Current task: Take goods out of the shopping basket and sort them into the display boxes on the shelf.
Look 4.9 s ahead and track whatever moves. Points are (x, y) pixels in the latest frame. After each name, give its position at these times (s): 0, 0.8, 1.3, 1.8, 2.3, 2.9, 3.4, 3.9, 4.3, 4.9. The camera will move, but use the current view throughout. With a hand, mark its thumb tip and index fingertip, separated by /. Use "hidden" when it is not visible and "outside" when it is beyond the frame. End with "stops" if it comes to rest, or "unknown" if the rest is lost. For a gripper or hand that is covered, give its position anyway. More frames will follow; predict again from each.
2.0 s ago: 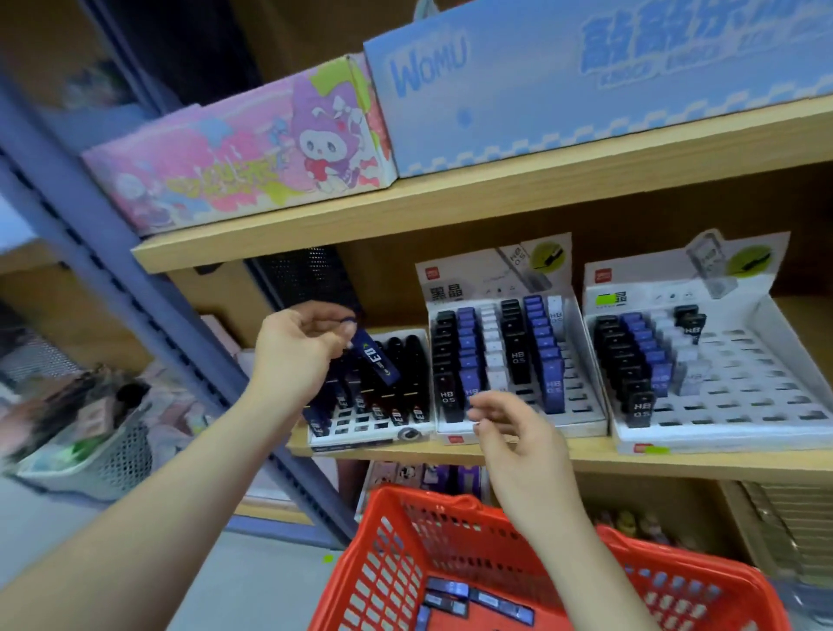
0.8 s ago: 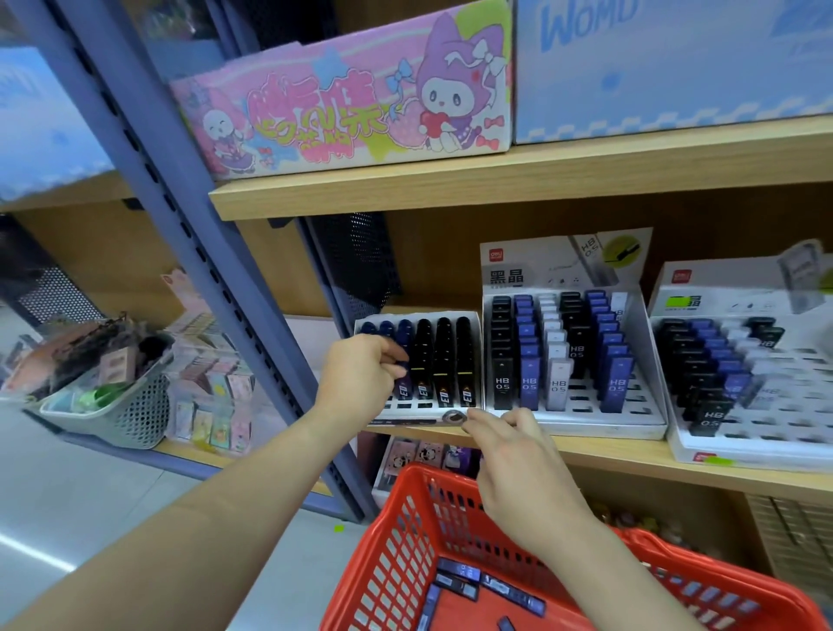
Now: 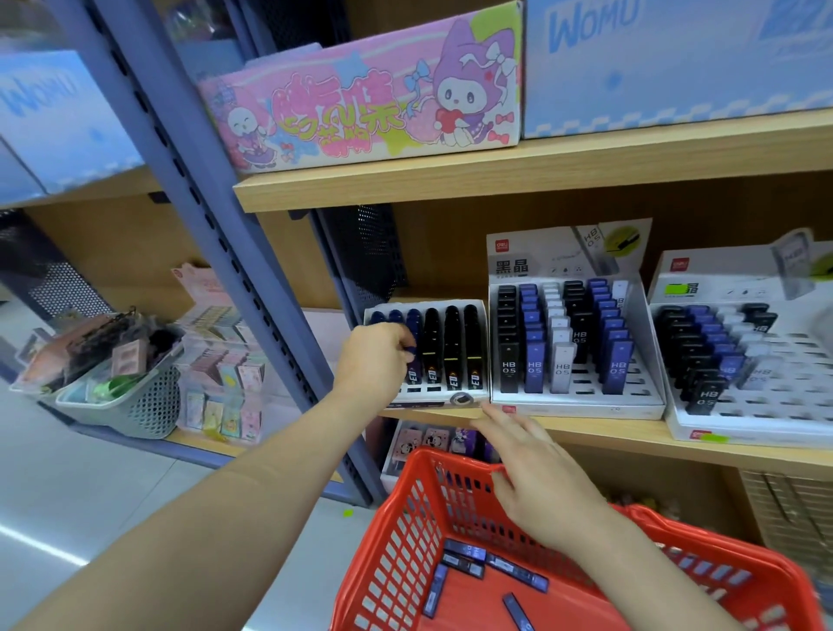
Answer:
bunch of pencil lead cases: hidden hidden hidden outside outside outside (523, 578) (506, 594) (535, 609) (552, 572)
black rounded pencil lead case: hidden outside outside outside hidden hidden hidden hidden (544, 568) hidden
left hand: (394, 351)/(409, 341) outside outside outside/(534, 625) (516, 630)/(493, 598) outside/(466, 585) (490, 625)/(466, 592) (465, 596)/(461, 600) (491, 568)/(498, 577) (504, 520)/(504, 488)
right hand: (498, 464)/(467, 405) outside outside outside outside outside (534, 601)/(527, 570) (516, 615)/(519, 594) (512, 579)/(509, 585) (526, 525)/(522, 531)

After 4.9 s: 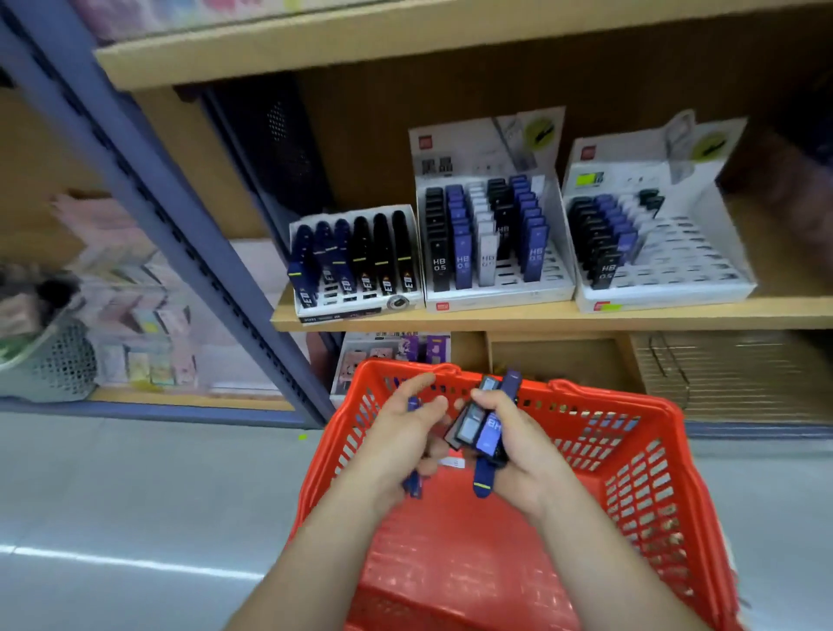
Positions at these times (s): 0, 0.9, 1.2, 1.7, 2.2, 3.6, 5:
bunch of pencil lead cases: (484, 429) (513, 342) (506, 334) (442, 329) (426, 338) (451, 330) (436, 337)
navy pencil lead case: hidden (454, 297) (449, 280) (373, 278) (369, 303) (308, 282) (321, 267)
navy pencil lead case: hidden hidden (481, 249) (416, 279) (412, 297) (429, 290) (408, 295)
left hand: (442, 395)/(441, 371) (467, 273)/(452, 234) (446, 242)/(453, 202) (363, 252)/(360, 238) (343, 262)/(345, 259) (313, 253)/(322, 249) (328, 235)/(335, 230)
right hand: (461, 397)/(458, 403) (449, 312)/(448, 291) (461, 290)/(459, 286) (395, 314)/(392, 311) (391, 327)/(397, 320) (410, 319)/(410, 315) (396, 328)/(384, 327)

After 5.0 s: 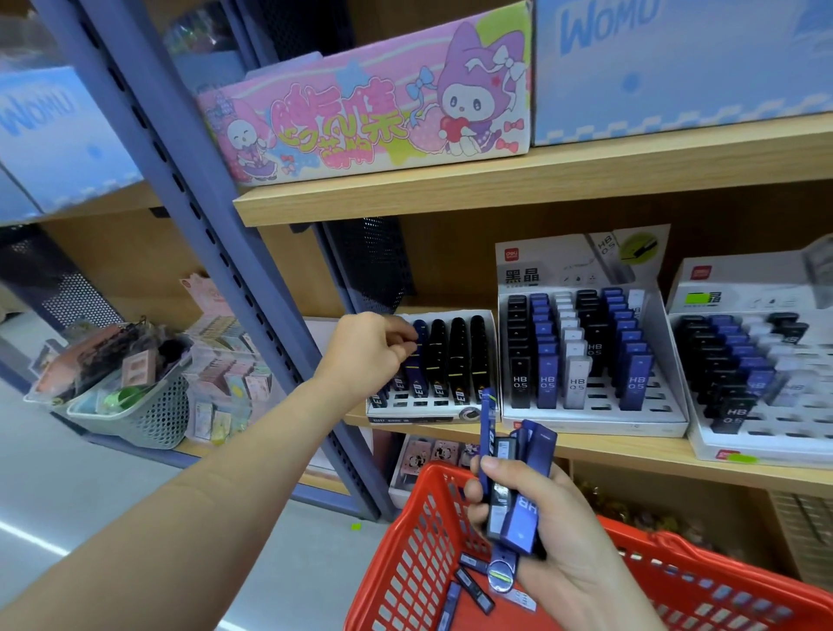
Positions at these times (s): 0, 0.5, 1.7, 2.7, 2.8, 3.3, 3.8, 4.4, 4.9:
bunch of pencil lead cases: (515, 488) (517, 488) (524, 490) (518, 488) (517, 485) (535, 470) (623, 458) outside outside
navy pencil lead case: (487, 436) (488, 432) (381, 384) (382, 389) (381, 389) (381, 387) hidden hidden hidden
black HB lead case: hidden hidden hidden (492, 471) (491, 468) (499, 444) (538, 392) (784, 357) (809, 342)
left hand: (406, 342)/(413, 336) (402, 349)/(416, 348) (392, 359)/(398, 349) (402, 363)/(396, 347) (402, 369)/(388, 352) (511, 450)/(501, 444) (529, 402)/(553, 369) (756, 322)/(767, 306) (828, 320)/(827, 301)
right hand: (471, 475)/(456, 461) (473, 472)/(461, 463) (494, 447)/(487, 450) (483, 442)/(478, 440) (482, 442)/(481, 440) (512, 412)/(494, 415) (567, 413)/(561, 404) (823, 386)/(831, 405) outside

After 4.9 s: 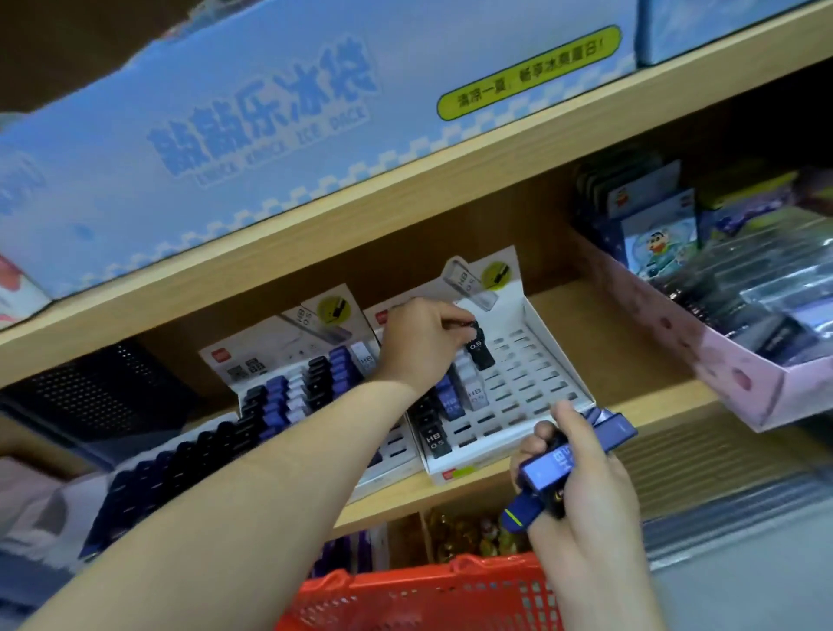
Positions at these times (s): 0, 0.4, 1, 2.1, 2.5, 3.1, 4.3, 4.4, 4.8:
bunch of pencil lead cases: (566, 462) (562, 463) (555, 448) (561, 464) (580, 473) (567, 467) (189, 521) (205, 503) (260, 518)
black HB lead case: hidden hidden (525, 430) (464, 378) (485, 359) (489, 362) (480, 362) stops
short purple HB lead case: hidden hidden hidden hidden (570, 436) (548, 428) (67, 528) (36, 545) (107, 520)
left hand: (476, 328)/(475, 310) (480, 335)/(484, 325) (517, 447)/(509, 467) (439, 360)/(435, 343) (483, 339)/(479, 324) (483, 339)/(489, 342) (77, 491)/(81, 477) (55, 505)/(52, 493) (118, 482)/(111, 474)
right hand: (549, 399)/(549, 415) (546, 397)/(526, 403) (557, 390)/(526, 389) (529, 403)/(523, 410) (559, 421)/(553, 421) (541, 415)/(538, 417) (115, 575)/(188, 562) (149, 529)/(200, 534) (216, 486)/(209, 499)

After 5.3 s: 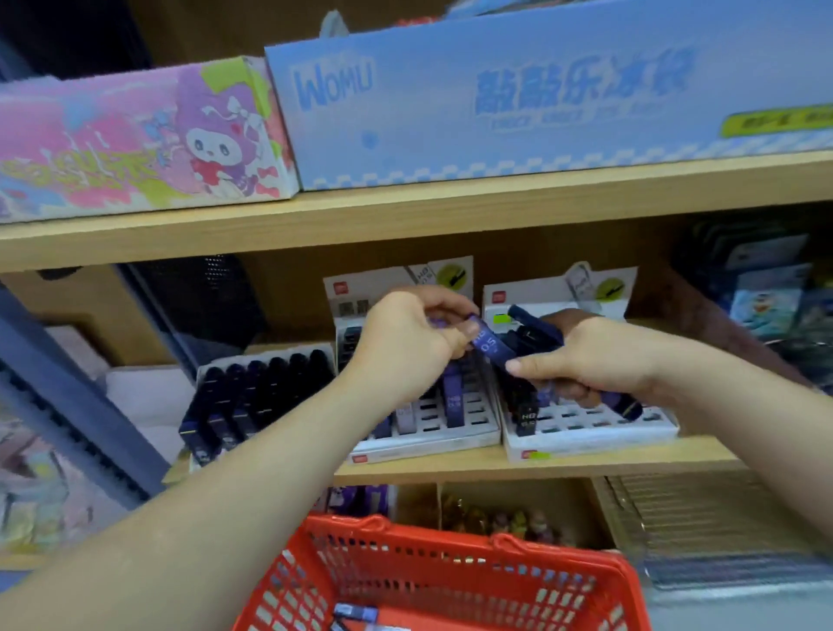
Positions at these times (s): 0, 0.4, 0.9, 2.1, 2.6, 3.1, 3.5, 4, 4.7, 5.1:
bunch of pencil lead cases: (553, 345) (641, 410) (642, 415) (608, 386) (575, 435) (455, 377) (434, 445) (523, 429) (560, 444) (558, 440)
short purple HB lead case: (491, 345) (548, 385) (556, 401) hidden hidden hidden (551, 402) stops
long purple HB lead case: (527, 437) (640, 434) (633, 422) (524, 390) (429, 373) (276, 398) (318, 385) (459, 343) (476, 390) (479, 393)
black rounded pencil lead case: hidden hidden hidden hidden hidden (448, 377) hidden hidden (560, 422) (557, 422)
left hand: (472, 326)/(480, 315) (545, 364)/(548, 350) (560, 373)/(563, 366) (495, 387)/(512, 375) (397, 336)/(405, 323) (245, 357)/(257, 353) (264, 341)/(275, 341) (439, 305)/(441, 294) (483, 354)/(487, 341) (488, 355)/(490, 341)
right hand: (501, 370)/(535, 384) (600, 401)/(594, 411) (610, 385)/(599, 391) (561, 362)/(563, 380) (529, 400)/(527, 400) (415, 353)/(412, 353) (402, 386)/(385, 394) (488, 394)/(491, 407) (548, 400)/(532, 387) (541, 401)/(528, 388)

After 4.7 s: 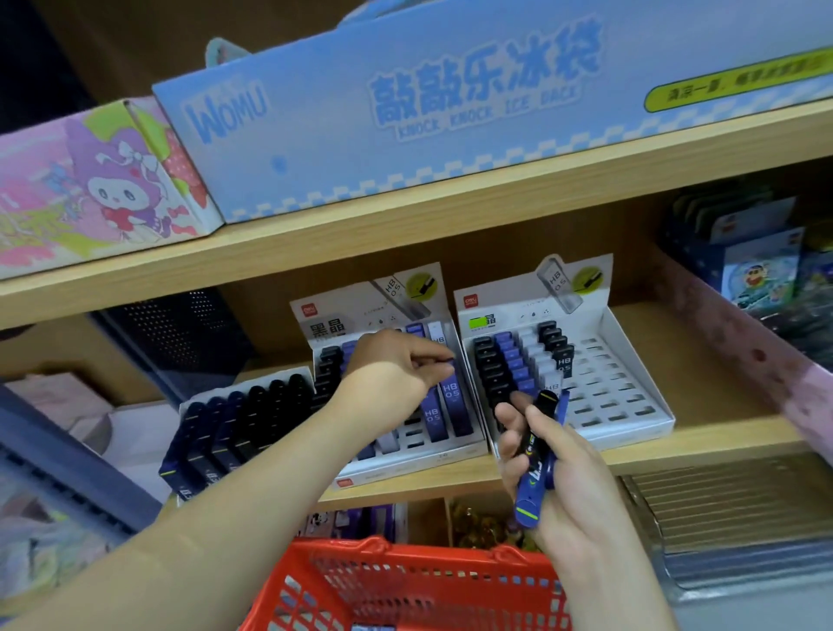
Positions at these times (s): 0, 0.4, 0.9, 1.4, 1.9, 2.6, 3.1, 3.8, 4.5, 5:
bunch of pencil lead cases: (538, 453) (536, 449) (519, 454) (436, 480) (382, 519) (356, 515) (341, 522) hidden hidden hidden
black rounded pencil lead case: (536, 429) (533, 430) (511, 448) (424, 459) (208, 458) (247, 462) stops
navy pencil lead case: hidden hidden hidden hidden hidden (343, 478) (306, 490) (260, 482) (179, 480) (220, 471)
navy pencil lead case: hidden hidden hidden hidden hidden (369, 551) (351, 559) (327, 564) (317, 518) (325, 498)
left hand: (451, 365)/(457, 350) (456, 365)/(460, 350) (457, 361)/(465, 347) (391, 416)/(401, 412) (171, 433)/(179, 430) (229, 450)/(243, 438) (226, 445)/(245, 433) (226, 427)/(245, 462) (141, 467)/(150, 458) (192, 445)/(197, 453)
right hand: (521, 407)/(505, 394) (515, 408)/(500, 396) (496, 406)/(474, 401) (396, 463)/(384, 471) (356, 447)/(331, 485) (336, 451)/(309, 481) (298, 474)/(302, 485) (293, 483)/(275, 468) (311, 490)/(306, 444) (323, 466)/(316, 438)

